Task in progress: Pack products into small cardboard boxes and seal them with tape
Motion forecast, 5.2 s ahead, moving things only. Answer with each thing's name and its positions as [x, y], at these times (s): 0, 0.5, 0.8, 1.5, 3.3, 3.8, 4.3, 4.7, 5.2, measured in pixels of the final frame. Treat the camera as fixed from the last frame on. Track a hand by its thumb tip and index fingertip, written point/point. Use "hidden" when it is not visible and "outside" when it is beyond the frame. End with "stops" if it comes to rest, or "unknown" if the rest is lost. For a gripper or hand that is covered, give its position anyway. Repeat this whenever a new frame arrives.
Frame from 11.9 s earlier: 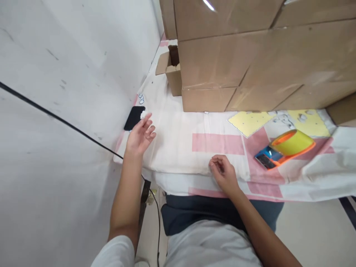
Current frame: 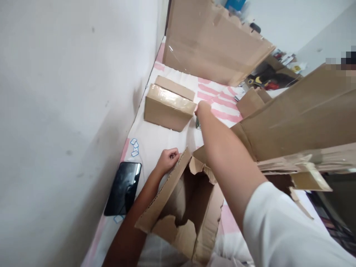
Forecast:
small cardboard box with torn flaps: [186, 208] [186, 208] [186, 208] [186, 208] hidden [190, 265] stops
small cardboard box with torn flaps: [170, 104] [159, 105] [160, 116] [164, 167] [168, 162] stops
small green and white packet: [198, 122] [185, 114] hidden hidden [191, 167] stops
left hand: [181, 155]/[175, 161] [167, 141]/[150, 129] unknown
right hand: [191, 100]/[195, 101] [183, 113]/[188, 115] unknown

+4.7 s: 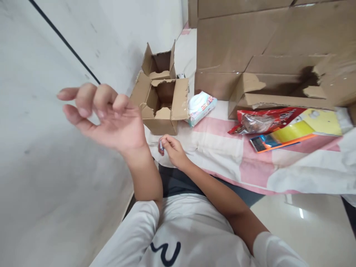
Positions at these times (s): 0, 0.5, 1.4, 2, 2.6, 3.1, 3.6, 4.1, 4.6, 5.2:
orange tape dispenser with yellow tape: [283, 136] [283, 136] [283, 136] [283, 136] [283, 136] [283, 136] [283, 136] [283, 136] [283, 136] [272, 147]
red snack packet: [265, 121] [265, 121] [265, 121] [265, 121] [261, 124] [342, 101] [268, 89] [275, 99] hidden hidden
small cardboard box: [278, 92] [278, 92] [278, 92] [278, 92] [278, 92] [278, 92] [278, 92] [270, 97] [275, 91] [273, 94]
small blue and white sticker: [161, 147] [198, 147] hidden hidden hidden hidden hidden hidden hidden hidden
left hand: [65, 101]/[77, 99] [201, 150]/[204, 143] [203, 165]/[205, 166] [211, 175]/[212, 179] [249, 136]/[239, 126] [247, 92]/[251, 72] [251, 87]/[250, 84] [240, 110]/[242, 100] [248, 92]/[254, 83] [265, 118]/[268, 94]
right hand: [162, 138]/[161, 146] [202, 143]/[203, 141] outside/[352, 198] [239, 199]/[232, 200] outside outside [276, 98]/[267, 87] [318, 89]/[296, 93] [323, 83]/[329, 68] [279, 141]/[274, 142]

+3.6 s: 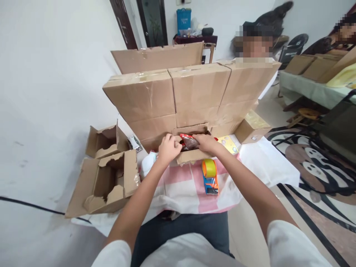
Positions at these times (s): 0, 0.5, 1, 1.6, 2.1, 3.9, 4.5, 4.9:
orange tape dispenser with yellow tape: [210, 177] [210, 177] [210, 177] [207, 180] [220, 172] [249, 253] [232, 172] [232, 170]
red snack packet: [189, 142] [194, 149] hidden hidden hidden hidden hidden hidden
left hand: [179, 144]/[178, 141] [178, 161]/[177, 153] [177, 149]/[179, 142] [194, 163]/[189, 146] [206, 194]/[205, 204] unknown
right hand: [195, 146]/[189, 140] [207, 141]/[202, 142] [207, 138]/[207, 128] [206, 177]/[206, 175] [230, 172]/[220, 177] [262, 225]/[236, 231] [241, 161]/[237, 164] [215, 193]/[214, 189]

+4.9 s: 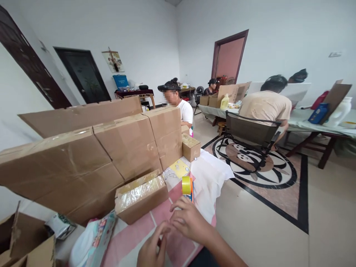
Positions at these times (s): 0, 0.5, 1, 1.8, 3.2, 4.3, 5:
small cardboard box: [142, 197] [140, 195] [140, 196] [141, 196] [141, 209] [126, 233] [130, 225]
small label sticker: hidden hidden hidden hidden [183, 167] [161, 219] hidden
left hand: [167, 237]/[168, 227] [120, 216]/[115, 209] [143, 208]/[147, 197] [147, 201]/[149, 193] [143, 219]/[147, 211] [124, 253]/[129, 244] [157, 243]/[140, 236]
right hand: [171, 231]/[169, 228] [153, 181]/[157, 185] [147, 179]/[151, 178] [181, 165]/[178, 163] [182, 166]/[182, 167] [160, 218]/[163, 221] [155, 236]/[157, 221]

